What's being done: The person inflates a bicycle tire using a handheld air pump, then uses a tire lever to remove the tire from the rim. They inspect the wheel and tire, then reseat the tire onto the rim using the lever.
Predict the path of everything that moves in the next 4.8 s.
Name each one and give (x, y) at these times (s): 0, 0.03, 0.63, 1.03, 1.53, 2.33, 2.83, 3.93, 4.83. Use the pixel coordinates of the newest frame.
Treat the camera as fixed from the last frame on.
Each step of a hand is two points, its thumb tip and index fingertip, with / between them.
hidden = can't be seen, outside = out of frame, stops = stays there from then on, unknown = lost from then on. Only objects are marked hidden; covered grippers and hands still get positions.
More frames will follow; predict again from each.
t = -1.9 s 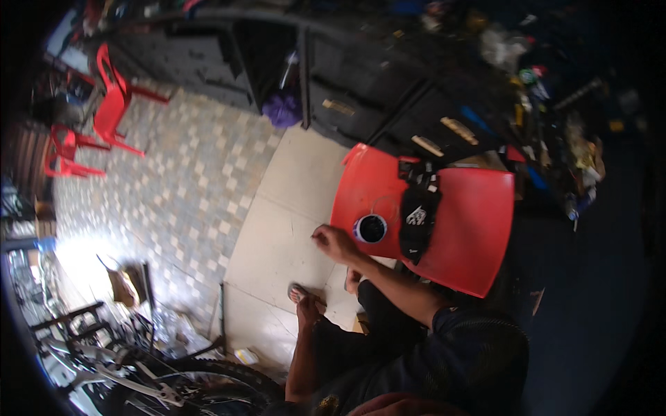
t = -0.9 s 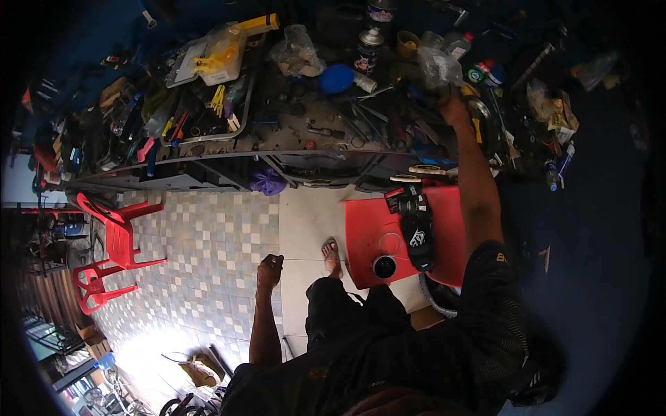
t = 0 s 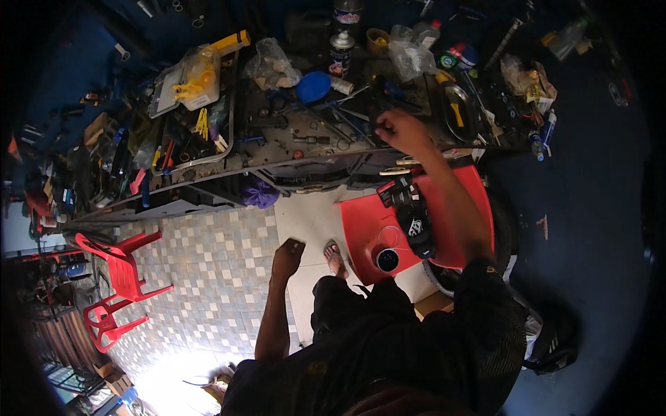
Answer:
blue T-handle hex wrench: (394, 90) (394, 90) (394, 90) (384, 89) (404, 43) outside outside outside outside
left hand: (305, 242)/(299, 243) (310, 235)/(305, 234) (342, 239)/(337, 237) (325, 240)/(320, 237) (334, 266)/(329, 261) outside outside outside outside
right hand: (382, 130)/(383, 122) (376, 130)/(378, 121) (356, 129)/(362, 118) (348, 112)/(363, 105) (403, 21)/(387, 34) outside outside outside outside

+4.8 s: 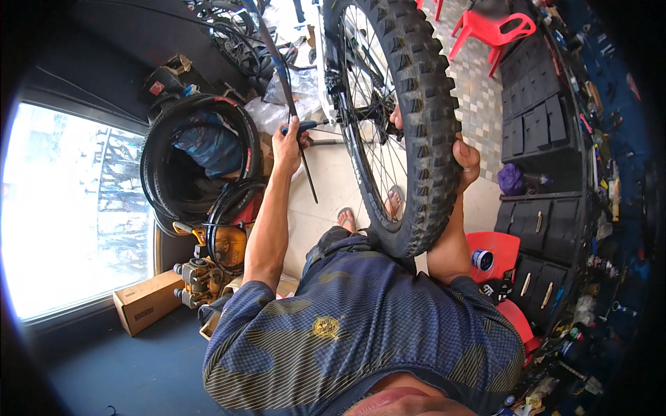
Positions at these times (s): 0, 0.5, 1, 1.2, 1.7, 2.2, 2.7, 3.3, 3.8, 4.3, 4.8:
blue T-handle hex wrench: (300, 127) (301, 123) (306, 127) (313, 127) (318, 127) (315, 128) (319, 127) (315, 127) (316, 131) (311, 129) (312, 125)
left hand: (294, 118)/(297, 126) (299, 115)/(296, 122) (304, 119)/(300, 128) (307, 119)/(306, 128) (304, 117)/(317, 123) (313, 128)/(321, 109) (320, 137)/(311, 123) (304, 88)/(306, 88) (308, 123)/(315, 125) (317, 173)/(330, 179) (310, 106)/(315, 105)
right hand: (460, 141)/(421, 98) (455, 165)/(428, 106) (470, 136)/(424, 96) (487, 132)/(423, 101) (487, 121)/(423, 90) (487, 110)/(421, 86) (483, 117)/(419, 88) (482, 122)/(420, 93) (479, 114)/(418, 87) (479, 119)/(415, 89) (485, 127)/(419, 95)

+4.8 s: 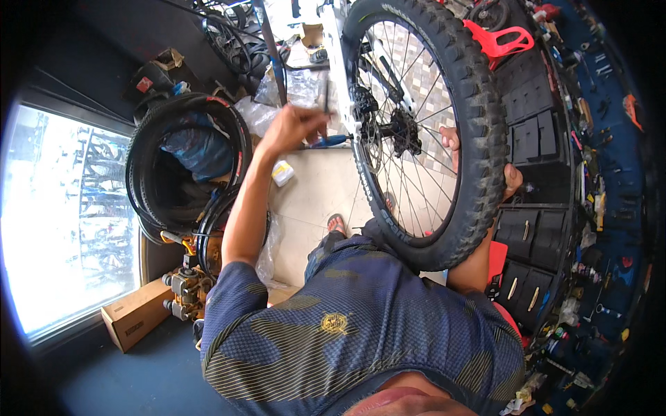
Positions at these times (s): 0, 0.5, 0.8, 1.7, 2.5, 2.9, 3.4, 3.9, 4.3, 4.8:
left hand: (326, 120)/(329, 118) (300, 121)/(310, 120) (326, 164)/(337, 162) (328, 193)/(344, 190) (331, 197)/(342, 192) (312, 99)/(322, 94) (309, 128)/(314, 131) (336, 190)/(345, 190) (321, 99)/(330, 97) (316, 125)/(330, 129)
right hand: (516, 172)/(459, 132) (511, 156)/(452, 122) (517, 170)/(461, 130) (513, 173)/(458, 129) (514, 172)/(461, 131) (517, 167)/(461, 131) (513, 163)/(454, 125) (515, 174)/(462, 124) (517, 177)/(466, 126) (515, 172)/(463, 126)

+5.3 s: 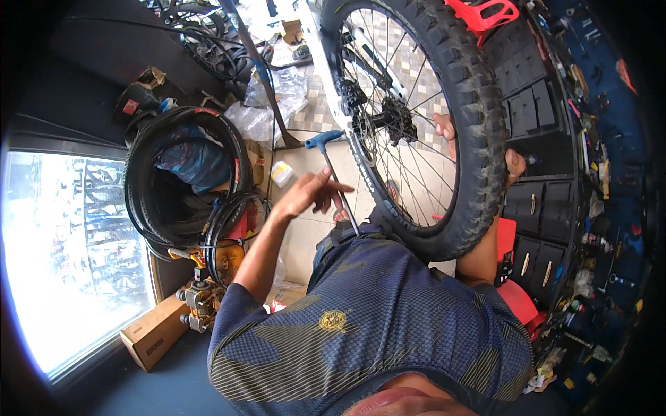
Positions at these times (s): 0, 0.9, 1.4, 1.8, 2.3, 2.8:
left hand: (326, 165)/(348, 190) (332, 189)/(346, 182) (314, 127)/(330, 148) (316, 128)/(328, 140) (318, 129)/(318, 124) (330, 115)/(325, 126)

